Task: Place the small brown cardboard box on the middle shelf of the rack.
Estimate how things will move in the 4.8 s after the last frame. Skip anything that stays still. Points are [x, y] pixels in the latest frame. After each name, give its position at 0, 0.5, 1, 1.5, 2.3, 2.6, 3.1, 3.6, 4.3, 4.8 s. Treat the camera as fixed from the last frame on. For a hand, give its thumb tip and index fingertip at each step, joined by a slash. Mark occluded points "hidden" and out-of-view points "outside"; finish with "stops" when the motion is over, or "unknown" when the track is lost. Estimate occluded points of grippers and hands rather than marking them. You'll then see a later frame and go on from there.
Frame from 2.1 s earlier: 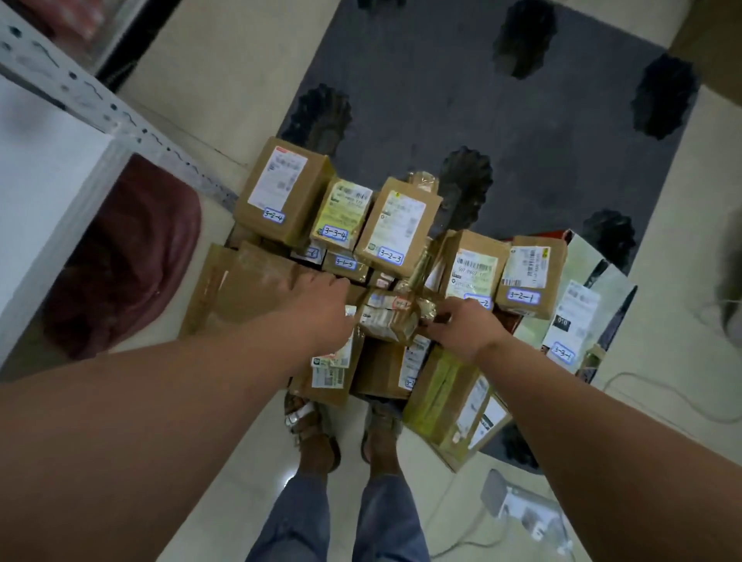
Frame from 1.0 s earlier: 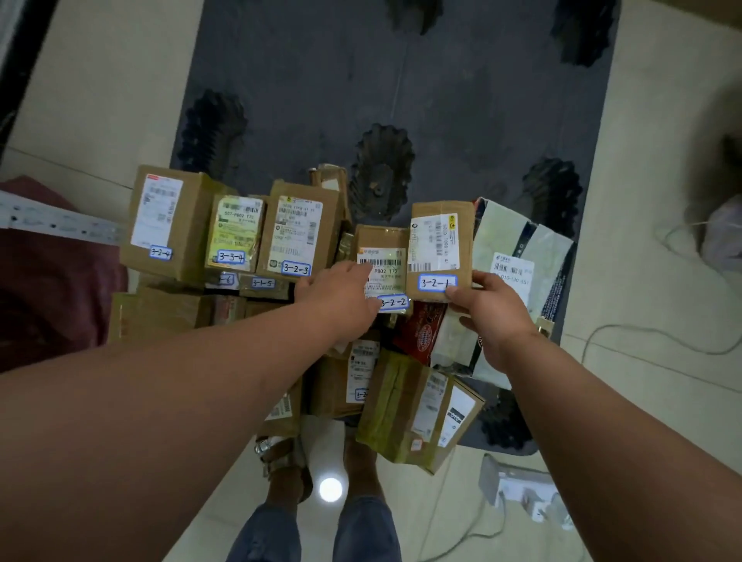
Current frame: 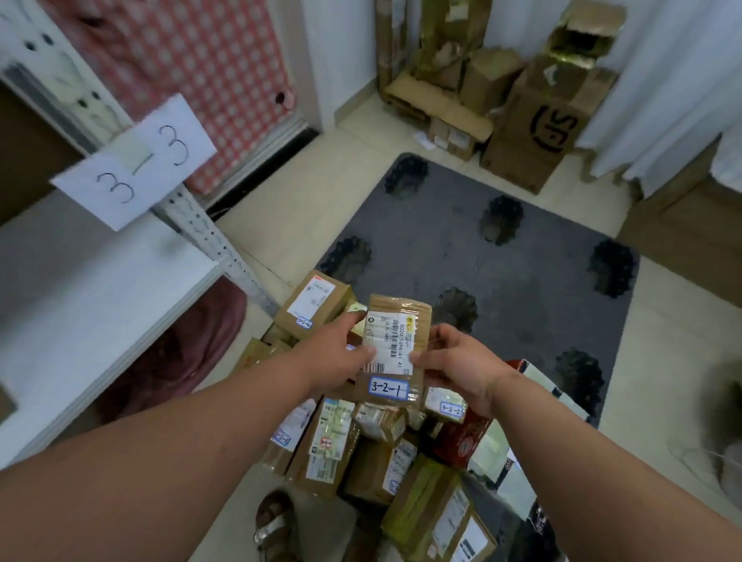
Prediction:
small brown cardboard box labeled 3-2-1: [392, 351] [187, 367] outside outside outside outside outside outside stops
left hand: [374, 348]/[372, 311] [125, 359]/[117, 292] outside unknown
right hand: [409, 363]/[410, 346] [210, 371]/[189, 303] outside outside outside outside outside outside outside/[18, 123] [292, 479]/[341, 410]

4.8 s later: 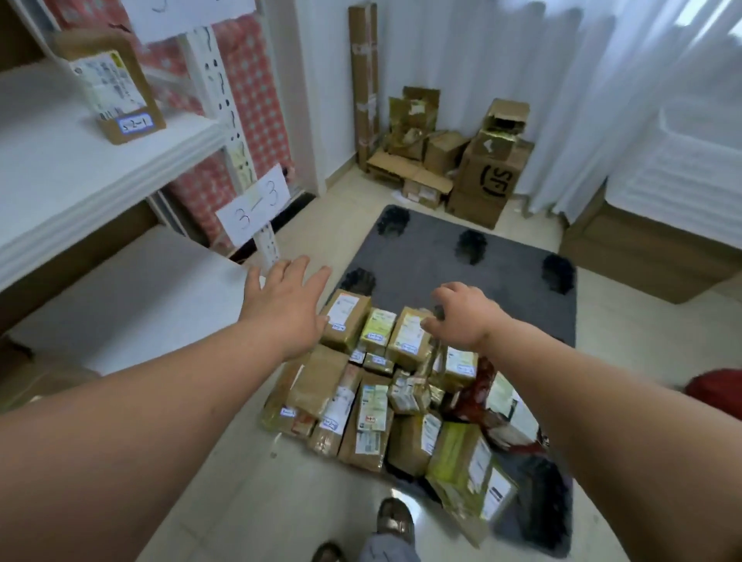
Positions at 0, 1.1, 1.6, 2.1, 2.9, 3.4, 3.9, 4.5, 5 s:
small brown cardboard box labeled 3-2-2: [459, 363] [459, 363] [459, 363] [460, 357] [457, 342] [458, 324] [462, 300] [428, 304] [305, 303]
left hand: [328, 307]/[326, 257] [477, 369]/[463, 339] [456, 364]/[444, 354] [451, 367]/[452, 363] [444, 341]/[446, 339] [449, 319]/[451, 318] [459, 301]/[459, 299] [430, 312]/[405, 297] [280, 321]/[278, 306]
right hand: [420, 318]/[430, 298] [559, 395]/[551, 382] [499, 376]/[493, 373] [471, 371]/[469, 363] [480, 355]/[474, 342] [497, 330]/[485, 321] [504, 307]/[484, 283] [479, 310]/[453, 280] [348, 312]/[331, 251]

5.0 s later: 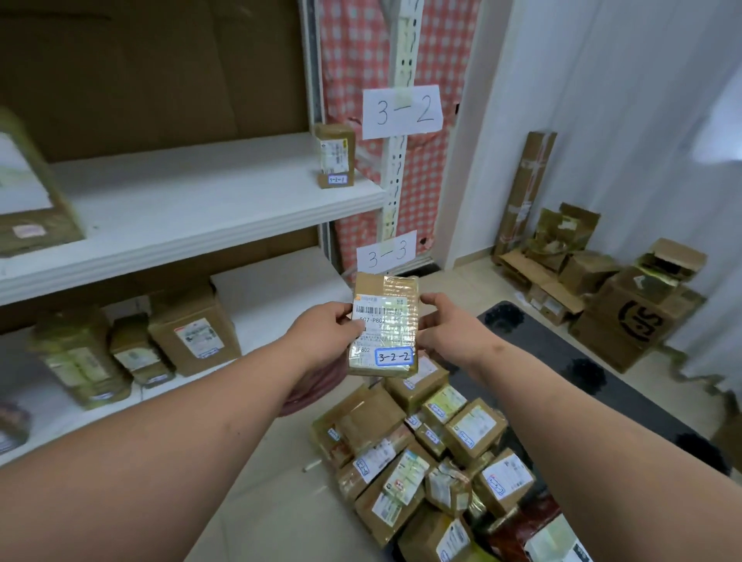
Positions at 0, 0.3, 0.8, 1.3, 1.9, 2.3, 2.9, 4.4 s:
small brown cardboard box labeled 3-2-2: [384, 326] [331, 311] [266, 289] [250, 228] [266, 162] [275, 162] [291, 155] [301, 156]
left hand: [361, 322]/[365, 314] [303, 310]/[304, 289] [233, 288]/[229, 225] [220, 229]/[215, 188] [248, 164]/[247, 132] [259, 157]/[258, 136] [273, 144]/[275, 135] [277, 172]/[274, 143]
right hand: [409, 342]/[417, 297] [353, 319]/[368, 257] [286, 288]/[297, 239] [267, 252]/[266, 219] [283, 179]/[276, 148] [304, 166]/[294, 149] [340, 156]/[322, 135] [320, 185]/[314, 155]

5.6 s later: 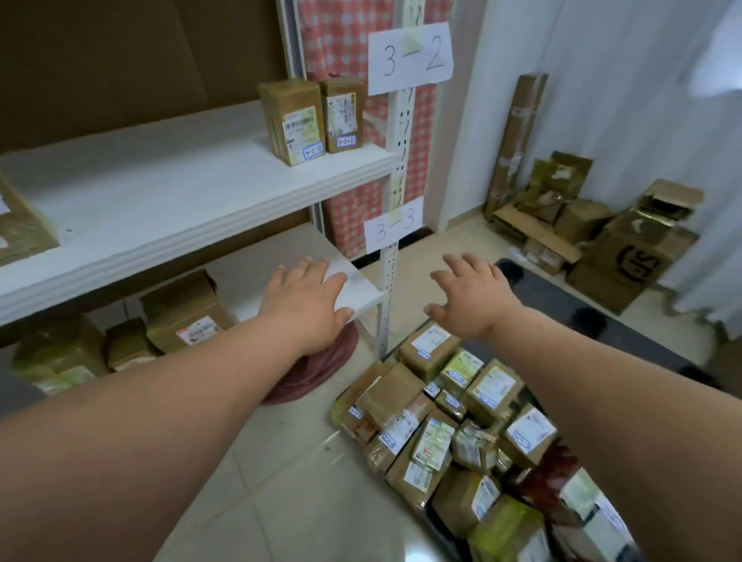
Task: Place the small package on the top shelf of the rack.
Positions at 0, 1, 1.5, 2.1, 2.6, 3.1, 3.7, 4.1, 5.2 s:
small taped package with red-outlined 3-1-8 label: [474, 447] [474, 447] [474, 447] [474, 447] [474, 447] [478, 446] [484, 436] [491, 412] [490, 299]
left hand: [352, 303]/[344, 269] [536, 404]/[519, 380] [504, 407]/[494, 390] [491, 420]/[478, 411] [467, 443]/[454, 432] [472, 445]/[464, 435] [475, 417]/[468, 415] [476, 395]/[476, 395] [476, 284]/[470, 292]
right hand: [424, 302]/[431, 268] [635, 448]/[626, 431] [574, 447]/[572, 442] [536, 454]/[534, 451] [497, 458]/[502, 458] [481, 445]/[498, 462] [493, 441]/[497, 442] [504, 428]/[508, 403] [517, 313]/[500, 278]

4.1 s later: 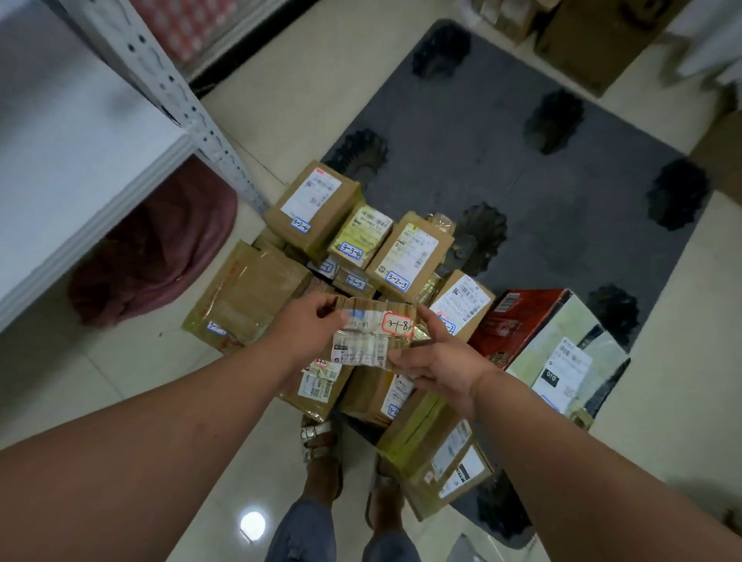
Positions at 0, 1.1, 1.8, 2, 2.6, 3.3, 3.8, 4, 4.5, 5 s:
small taped package with red-outlined 3-1-8 label: [373, 334] outside hidden hidden hidden hidden hidden hidden hidden hidden
right hand: [389, 364]/[406, 306] [53, 238]/outside unknown

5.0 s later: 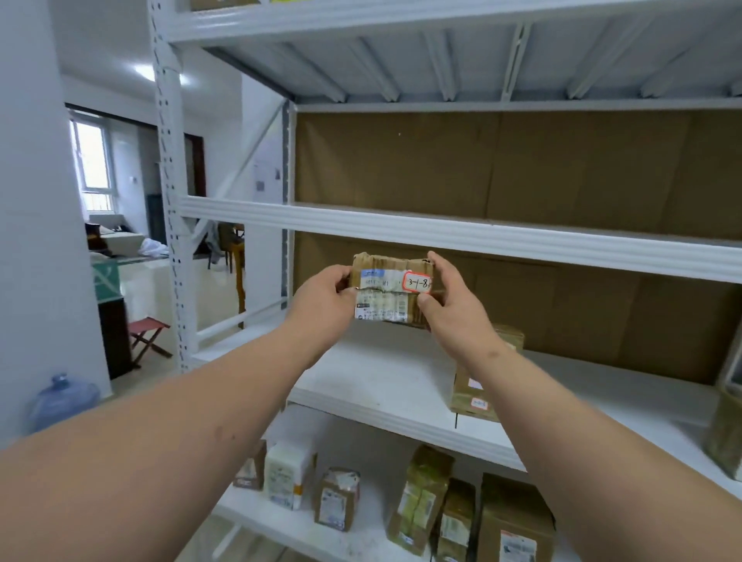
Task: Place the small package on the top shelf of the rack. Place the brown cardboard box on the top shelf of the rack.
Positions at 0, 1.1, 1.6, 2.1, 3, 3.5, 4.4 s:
small taped package with red-outlined 3-1-8 label: [392, 290] [308, 192] [300, 189] [298, 188] [302, 186] [302, 186] hidden
left hand: [351, 286]/[368, 277] [277, 194]/[280, 156] [277, 199]/[276, 152] [274, 188]/[279, 155] [275, 185]/[275, 158] [283, 194]/[284, 167] [576, 467]/[593, 425]
right hand: [423, 293]/[429, 249] [321, 192]/[326, 158] [311, 199]/[311, 156] [309, 194]/[307, 158] [301, 195]/[311, 156] [297, 199]/[314, 174] [621, 508]/[662, 483]

